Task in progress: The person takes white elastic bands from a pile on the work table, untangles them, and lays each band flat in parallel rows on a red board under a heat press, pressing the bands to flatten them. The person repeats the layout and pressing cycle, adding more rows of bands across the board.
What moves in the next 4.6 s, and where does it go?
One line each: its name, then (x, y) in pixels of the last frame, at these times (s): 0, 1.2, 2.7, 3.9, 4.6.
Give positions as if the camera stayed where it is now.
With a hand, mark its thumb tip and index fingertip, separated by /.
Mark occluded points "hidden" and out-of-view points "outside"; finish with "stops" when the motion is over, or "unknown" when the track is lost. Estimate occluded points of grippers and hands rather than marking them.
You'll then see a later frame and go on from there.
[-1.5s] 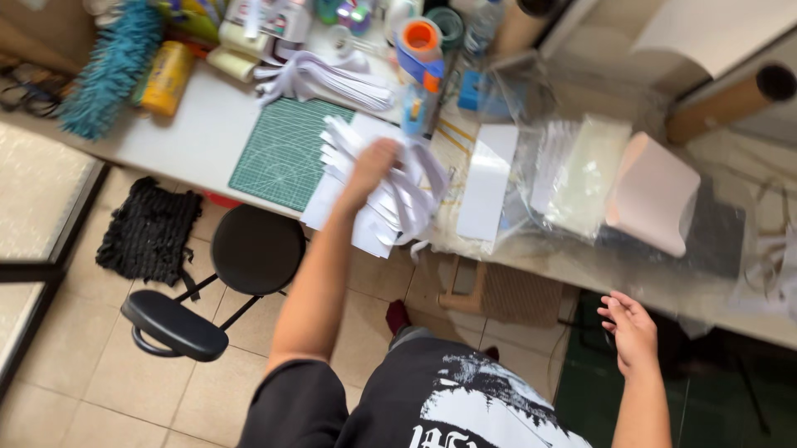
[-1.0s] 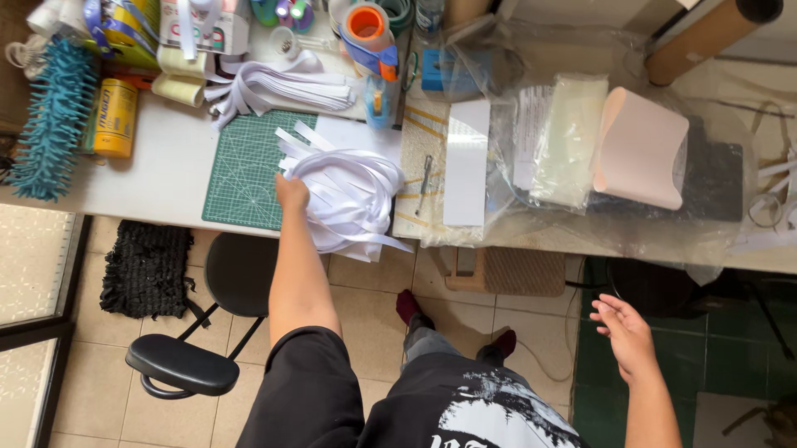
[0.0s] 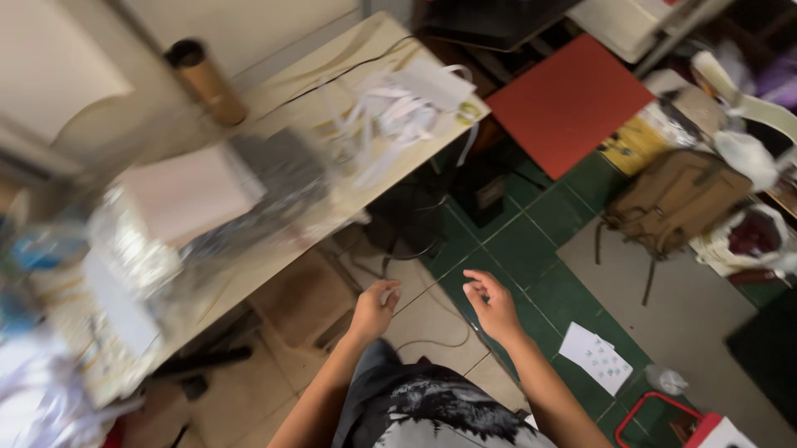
white paper sheet: (436, 83) (436, 83) (444, 46) (536, 84) (601, 196)
white elastic band: hidden (352, 72) (632, 133) (665, 96) (653, 142)
left hand: (398, 290)/(397, 280) (328, 71)/(332, 77) (443, 93)/(436, 84) (559, 98)/(543, 92) (556, 203)/(545, 209)
right hand: (465, 287)/(466, 272) (631, 181)/(625, 181) (692, 92)/(676, 102) (667, 96)/(666, 99) (643, 122)/(650, 132)

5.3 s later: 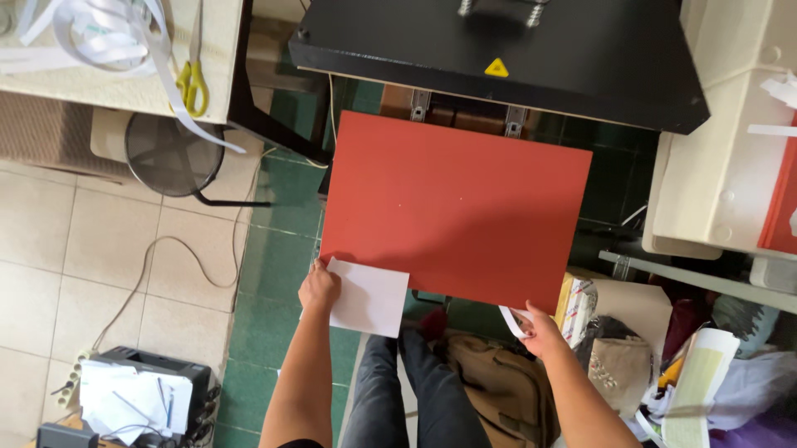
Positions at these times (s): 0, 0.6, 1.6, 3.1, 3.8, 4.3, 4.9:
white paper sheet: (367, 297) (253, 184) outside stops
white elastic band: (513, 322) (483, 348) (415, 296) (466, 151) (464, 150) (466, 149) (462, 142)
left hand: (328, 270)/(318, 259) (205, 183)/(210, 168) (362, 271)/(371, 276) (358, 124)/(349, 127) (359, 128)/(345, 132) (350, 151)/(353, 117) (224, 123)/(204, 128)
right hand: (522, 288)/(507, 292) (479, 350)/(485, 349) (502, 335)/(510, 343) (574, 161)/(579, 169) (578, 163)/(592, 170) (583, 161)/(593, 162) (424, 269)/(440, 255)

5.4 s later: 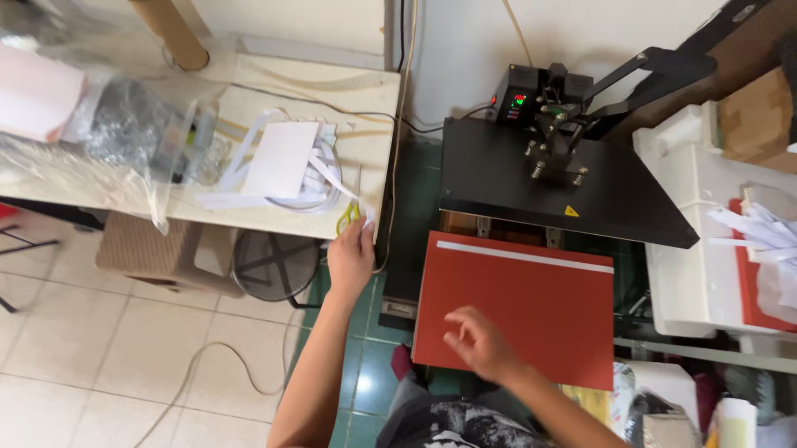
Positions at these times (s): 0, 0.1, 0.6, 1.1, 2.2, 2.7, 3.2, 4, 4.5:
white elastic band: (342, 187) (346, 195) (476, 307) (537, 304) (524, 272) (525, 269) stops
white elastic band: hidden hidden hidden (356, 225) (356, 225) (356, 225) (356, 225) (423, 173) (596, 245)
left hand: (369, 224)/(367, 220) (375, 225)/(375, 221) (455, 305)/(453, 298) (438, 288)/(438, 291) (433, 256)/(426, 256) (437, 252)/(434, 249) (389, 269)/(365, 275) (478, 187)/(481, 187) (491, 369)/(494, 366)
right hand: (449, 338)/(449, 320) (456, 324)/(457, 304) (503, 322)/(503, 328) (632, 321)/(637, 323) (602, 280)/(605, 281) (608, 281)/(611, 284) (584, 317)/(598, 300) (513, 290)/(498, 291) (665, 289)/(665, 291)

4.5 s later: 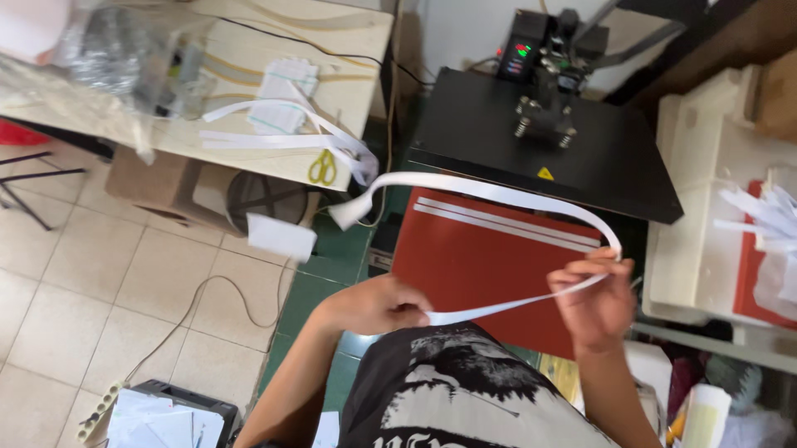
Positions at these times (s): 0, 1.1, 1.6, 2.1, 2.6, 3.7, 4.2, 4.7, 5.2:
white elastic band: (548, 205) (504, 244) (502, 248) (501, 247) (501, 246) (504, 238) stops
white elastic band: hidden hidden hidden hidden hidden (332, 157) (338, 145) (255, 99) (253, 94)
left hand: (420, 318)/(426, 317) (417, 215)/(411, 216) (411, 220)/(403, 221) (411, 222)/(404, 224) (412, 222)/(404, 224) (365, 187)/(353, 190) (363, 154)/(365, 160) (206, 57)/(210, 56) unknown
right hand: (625, 261)/(621, 263) (594, 257)/(596, 267) (594, 265)/(594, 274) (596, 265)/(595, 273) (598, 264)/(596, 273) (572, 278)/(576, 291) (500, 325)/(502, 331) (520, 354)/(512, 362) (497, 308)/(495, 311)

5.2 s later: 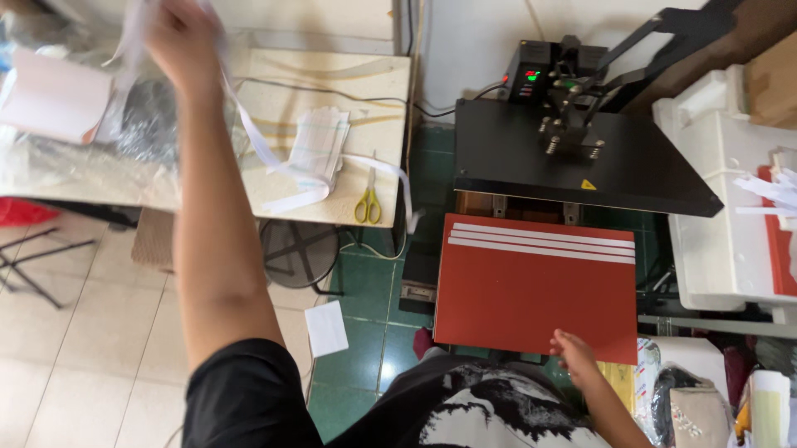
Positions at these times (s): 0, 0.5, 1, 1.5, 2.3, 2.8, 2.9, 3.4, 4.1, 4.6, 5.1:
white elastic band: (380, 168) (367, 161) (418, 197) (576, 315) (561, 266) (548, 264) (548, 264) (543, 264) (541, 267) stops
right hand: (551, 321)/(548, 324) (605, 405)/(602, 412) (566, 377)/(572, 367) (735, 356)/(729, 354) (639, 272)/(646, 275) (627, 272)/(630, 274) (627, 273)/(631, 275) (626, 273)/(631, 277) (627, 278)/(631, 282) (647, 290)/(659, 297) (656, 279)/(665, 290)

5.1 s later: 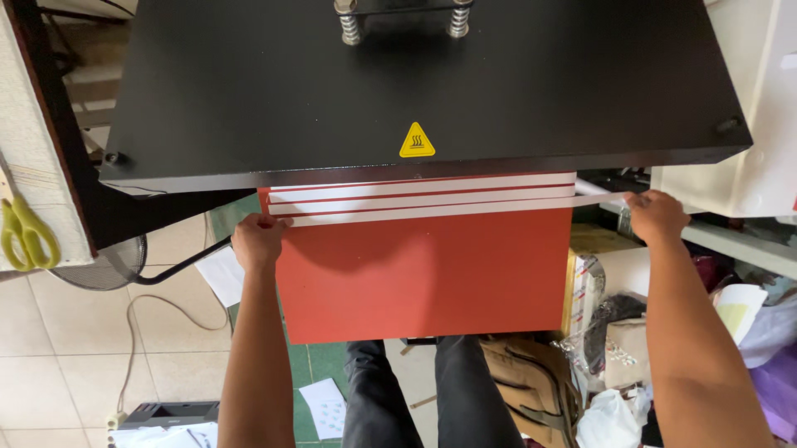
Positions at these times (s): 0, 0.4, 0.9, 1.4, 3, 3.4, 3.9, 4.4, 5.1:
white elastic band: (436, 212) (431, 211) (423, 213) stops
white elastic band: hidden hidden hidden hidden hidden outside (463, 306) (429, 226) (430, 224)
left hand: (293, 216)/(276, 222) (293, 216)/(278, 224) (289, 215)/(291, 213) (284, 227)/(280, 211) outside outside (286, 306)/(284, 296) (287, 221)/(281, 217) (291, 223)/(282, 221)
right hand: (618, 183)/(630, 195) (621, 192)/(636, 208) (570, 193)/(580, 187) (489, 193)/(509, 190) (293, 369)/(299, 325) outside (679, 286)/(676, 307) (576, 203)/(584, 202) (580, 194)/(586, 191)

